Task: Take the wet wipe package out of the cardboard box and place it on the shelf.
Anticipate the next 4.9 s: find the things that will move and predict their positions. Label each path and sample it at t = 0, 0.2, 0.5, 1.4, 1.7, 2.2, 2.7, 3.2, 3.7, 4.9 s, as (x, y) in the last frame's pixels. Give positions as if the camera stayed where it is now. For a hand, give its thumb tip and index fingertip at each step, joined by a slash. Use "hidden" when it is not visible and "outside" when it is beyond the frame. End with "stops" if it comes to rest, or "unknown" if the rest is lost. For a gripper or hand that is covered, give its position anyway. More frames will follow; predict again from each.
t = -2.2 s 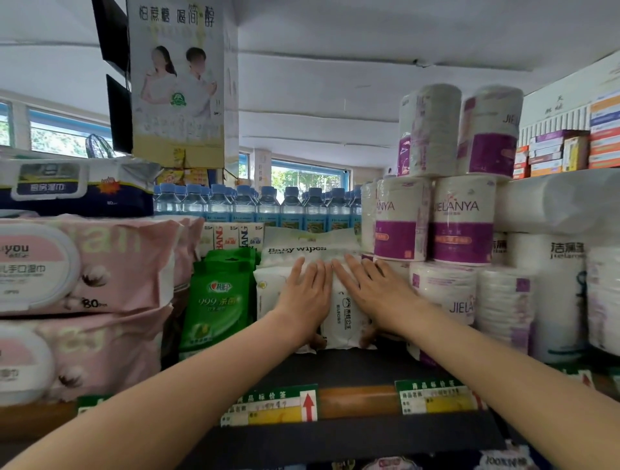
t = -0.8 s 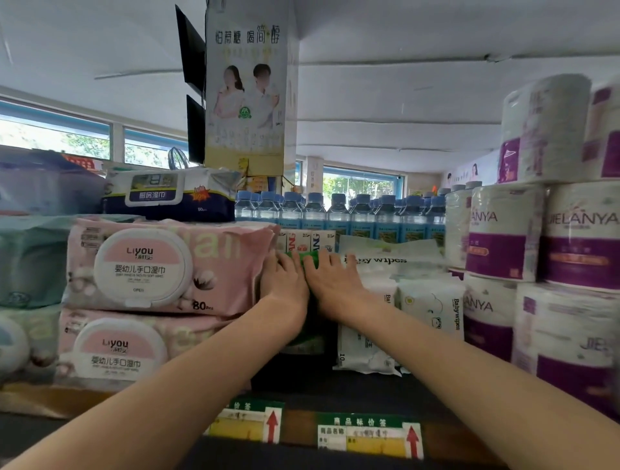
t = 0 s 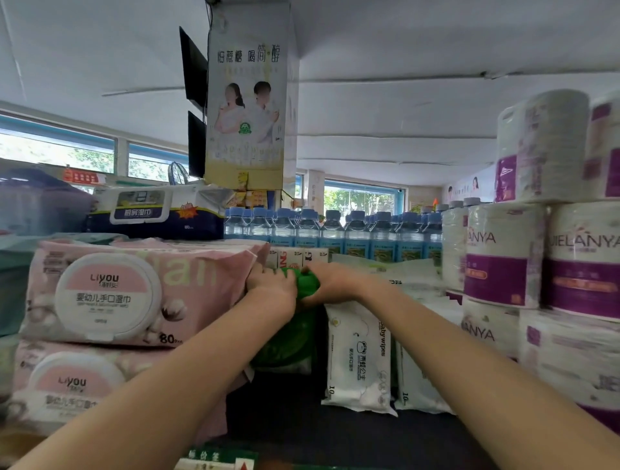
left hand: (285, 301)/(289, 265) (286, 296)/(301, 256) (291, 295)/(292, 278) (285, 311)/(291, 273) (295, 303)/(300, 273) (303, 363)/(324, 348) (303, 364)/(327, 345) (286, 325)/(285, 301) (282, 302)/(290, 260) (297, 358)/(296, 325)
right hand: (294, 306)/(298, 281) (300, 287)/(301, 261) (308, 294)/(298, 275) (300, 312)/(296, 291) (299, 299)/(304, 293) (338, 363)/(317, 316) (342, 364)/(321, 314) (303, 326)/(315, 298) (302, 270)/(305, 274) (300, 301)/(305, 291)

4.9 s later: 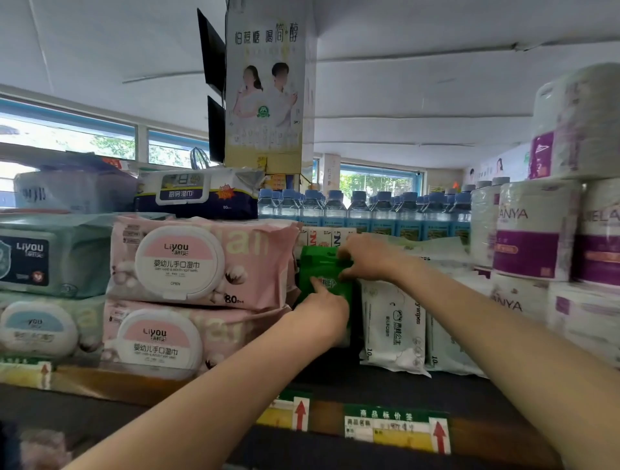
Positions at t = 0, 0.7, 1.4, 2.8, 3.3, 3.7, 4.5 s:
left hand: (334, 323)/(331, 296) (384, 349)/(382, 322) (399, 324)/(425, 271) (339, 286)/(324, 251) (342, 290)/(341, 251) (341, 291)/(339, 249) (339, 294)/(338, 256)
right hand: (334, 275)/(338, 266) (401, 326)/(389, 272) (457, 329)/(419, 261) (315, 251)/(294, 253) (334, 247)/(323, 247) (333, 247)/(334, 249) (325, 250)/(329, 248)

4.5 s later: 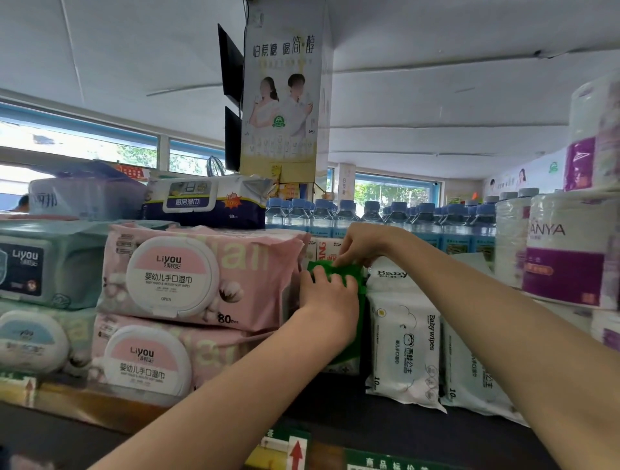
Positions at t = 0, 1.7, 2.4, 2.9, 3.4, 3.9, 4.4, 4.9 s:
green wet wipe pack: (337, 313) (337, 314) (326, 332) (326, 332) (326, 332) (326, 332) hidden hidden
left hand: (347, 313)/(346, 271) (322, 326)/(323, 309) (411, 362)/(427, 333) (272, 325)/(288, 242) (115, 320)/(143, 210) (116, 310)/(132, 212) (48, 271)/(59, 192) (13, 287)/(44, 213)
right hand: (333, 264)/(338, 262) (363, 260)/(356, 256) (421, 366)/(403, 288) (262, 307)/(288, 201) (185, 336)/(213, 226) (184, 324)/(217, 224) (148, 272)/(183, 209) (45, 305)/(55, 218)

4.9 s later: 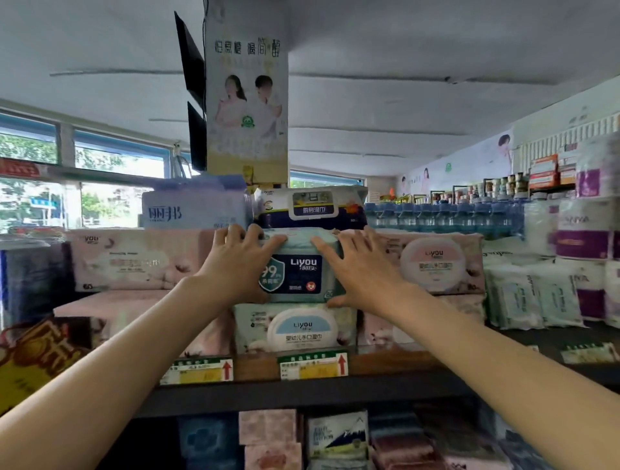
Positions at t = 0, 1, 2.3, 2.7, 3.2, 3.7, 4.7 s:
left hand: (279, 291)/(287, 227) (269, 226)/(285, 181) (291, 212)/(276, 196) (293, 213)/(284, 186) (286, 217)/(284, 186) (286, 208)/(287, 178) (284, 220)/(288, 187)
right hand: (320, 300)/(310, 230) (352, 224)/(333, 186) (359, 216)/(369, 200) (363, 211)/(361, 187) (380, 214)/(371, 181) (352, 205)/(347, 169) (336, 222)/(323, 183)

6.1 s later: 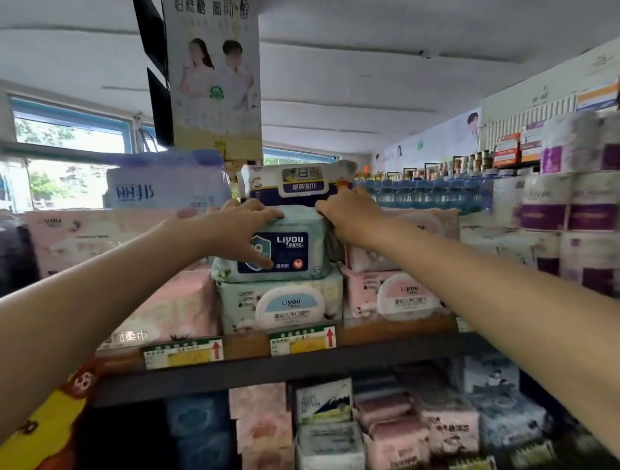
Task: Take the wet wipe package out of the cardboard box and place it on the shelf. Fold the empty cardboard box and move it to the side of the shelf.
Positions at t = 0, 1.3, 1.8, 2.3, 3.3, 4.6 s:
left hand: (273, 262)/(284, 210) (355, 260)/(363, 201) (378, 265)/(365, 206) (497, 277)/(483, 259) (580, 278)/(565, 268) unknown
right hand: (336, 214)/(323, 213) (406, 210)/(400, 185) (436, 217)/(445, 213) (526, 257)/(510, 257) (617, 277)/(597, 279) unknown

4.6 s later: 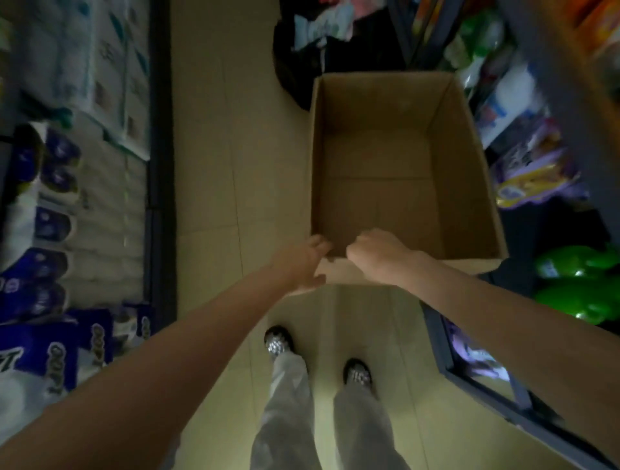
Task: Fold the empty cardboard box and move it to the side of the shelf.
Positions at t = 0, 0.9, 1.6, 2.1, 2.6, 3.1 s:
brown cardboard box: (395, 179) outside outside outside outside outside
left hand: (324, 275)/(329, 242) outside outside outside outside outside
right hand: (361, 257)/(358, 265) outside outside outside outside outside

